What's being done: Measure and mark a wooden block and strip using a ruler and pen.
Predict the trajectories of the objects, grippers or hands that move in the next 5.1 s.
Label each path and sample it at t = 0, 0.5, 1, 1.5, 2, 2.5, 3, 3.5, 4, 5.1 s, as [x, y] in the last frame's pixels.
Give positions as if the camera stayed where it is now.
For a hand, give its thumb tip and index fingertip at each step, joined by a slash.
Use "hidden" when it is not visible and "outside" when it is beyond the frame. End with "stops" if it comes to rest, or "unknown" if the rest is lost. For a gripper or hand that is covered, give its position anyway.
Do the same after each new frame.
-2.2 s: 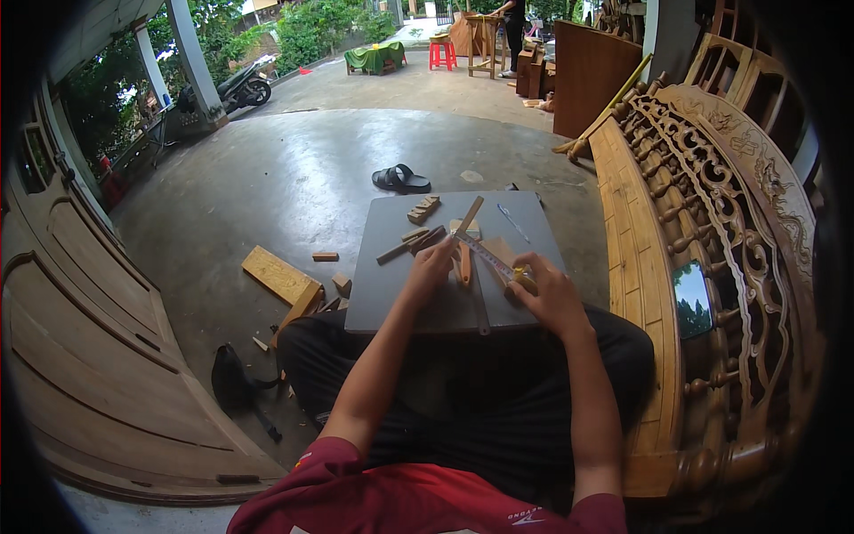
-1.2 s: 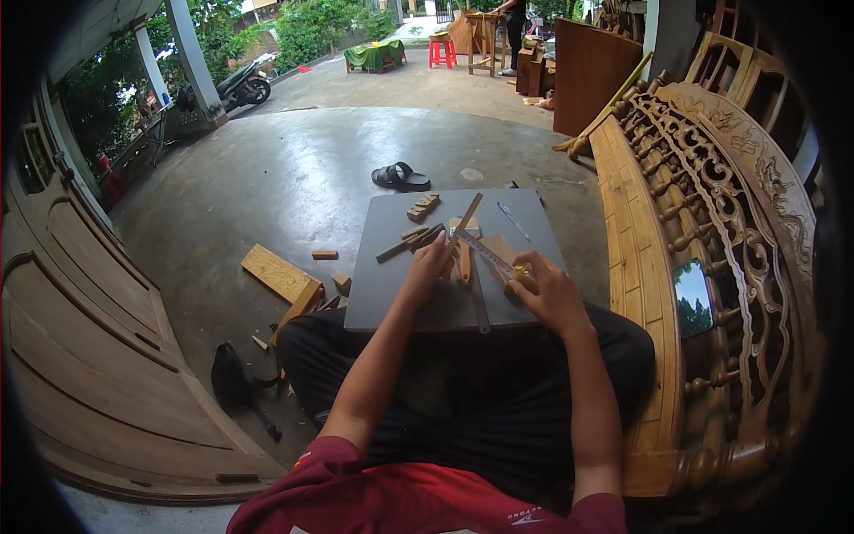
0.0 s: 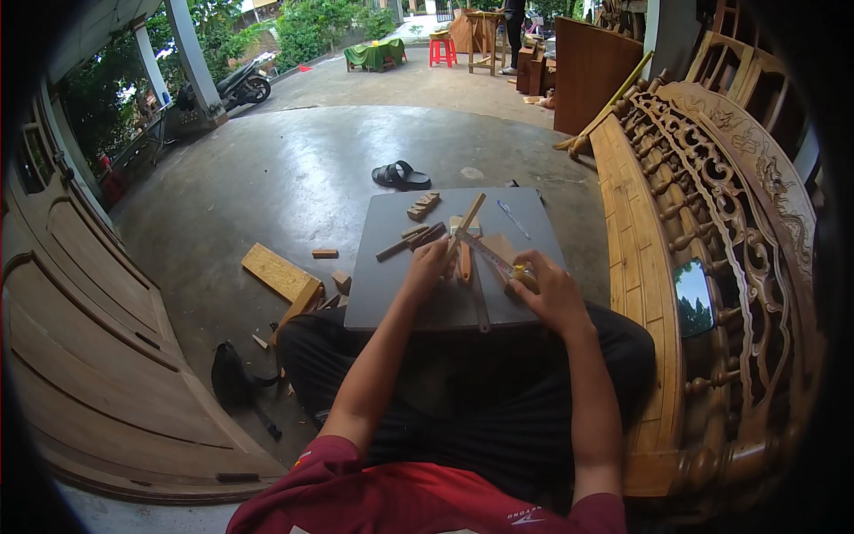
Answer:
thin wooden strip: [459, 234] [459, 233] [452, 231] [451, 233] [452, 232] [457, 234] [459, 235] [458, 235] [457, 237] [395, 288]
yellow tape measure: [524, 275] [526, 276] [527, 276] [527, 277] [526, 277] [527, 275] [547, 262] [534, 256] stops
left hand: [447, 235]/[458, 255] [448, 236]/[458, 255] [442, 234]/[457, 248] [442, 233]/[457, 249] [443, 234]/[457, 250] [449, 235]/[459, 253] [449, 235]/[461, 253] [450, 235]/[462, 252] [450, 235]/[461, 254] [398, 293]/[389, 285]

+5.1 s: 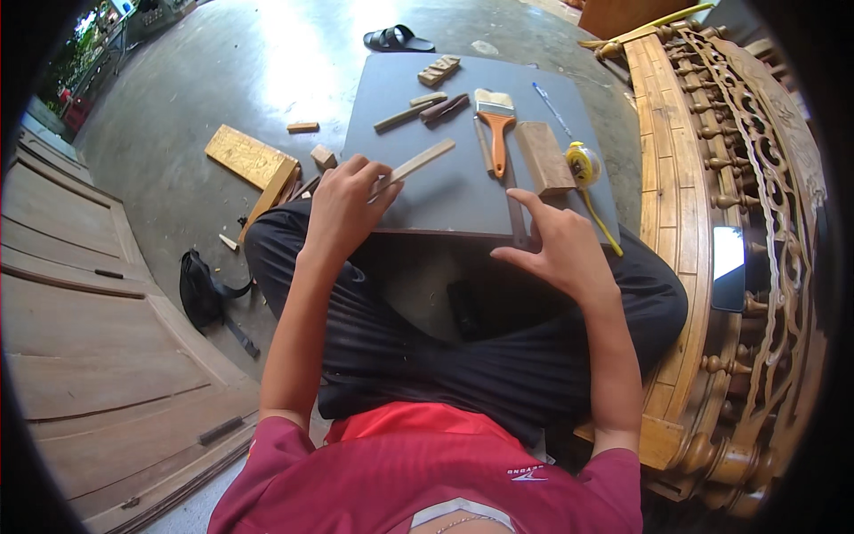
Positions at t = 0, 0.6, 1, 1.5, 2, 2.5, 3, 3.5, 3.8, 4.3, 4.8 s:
thin wooden strip: [394, 175] [393, 186] [400, 190] [402, 195] [402, 204] [403, 210] [396, 209] stops
long steel ruler blade: [512, 191] [504, 172] [496, 171] [467, 154] [468, 182] [467, 167] [451, 151] [460, 167] [461, 159] [473, 169] [469, 169]
left hand: [397, 182]/[386, 170] [439, 175]/[427, 162] [449, 181]/[442, 170] [455, 190]/[445, 180] [458, 199]/[443, 190] [463, 202]/[442, 198] [455, 201]/[432, 196] [458, 200]/[433, 197] [457, 198]/[430, 194] [459, 200]/[435, 196] [453, 198]/[429, 193]
right hand: [510, 245]/[520, 200] [521, 240]/[527, 198] [506, 235]/[509, 216] [492, 242]/[496, 210] [487, 240]/[493, 204] [487, 239]/[497, 192] [482, 244]/[483, 192] [485, 250]/[486, 201] [483, 245]/[485, 196] [491, 255]/[499, 212] [487, 256]/[494, 214]

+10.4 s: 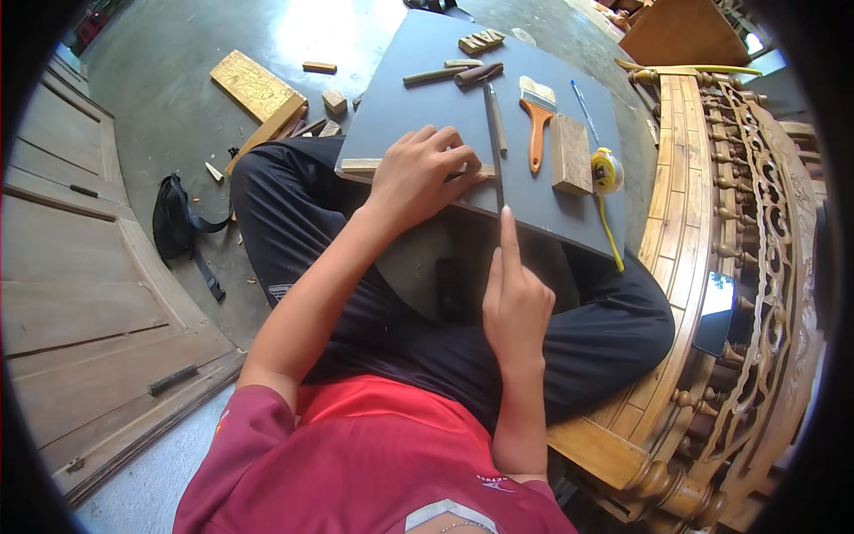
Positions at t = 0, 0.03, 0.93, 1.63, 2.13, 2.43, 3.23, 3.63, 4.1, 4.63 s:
right hand: [500, 259]/[514, 209] [501, 252]/[515, 202] [501, 279]/[513, 229] [504, 251]/[518, 202] [501, 241]/[516, 188] [482, 269]/[503, 217] [483, 263]/[502, 219] [484, 260]/[503, 219] [488, 261]/[506, 222] [488, 253]/[508, 212]

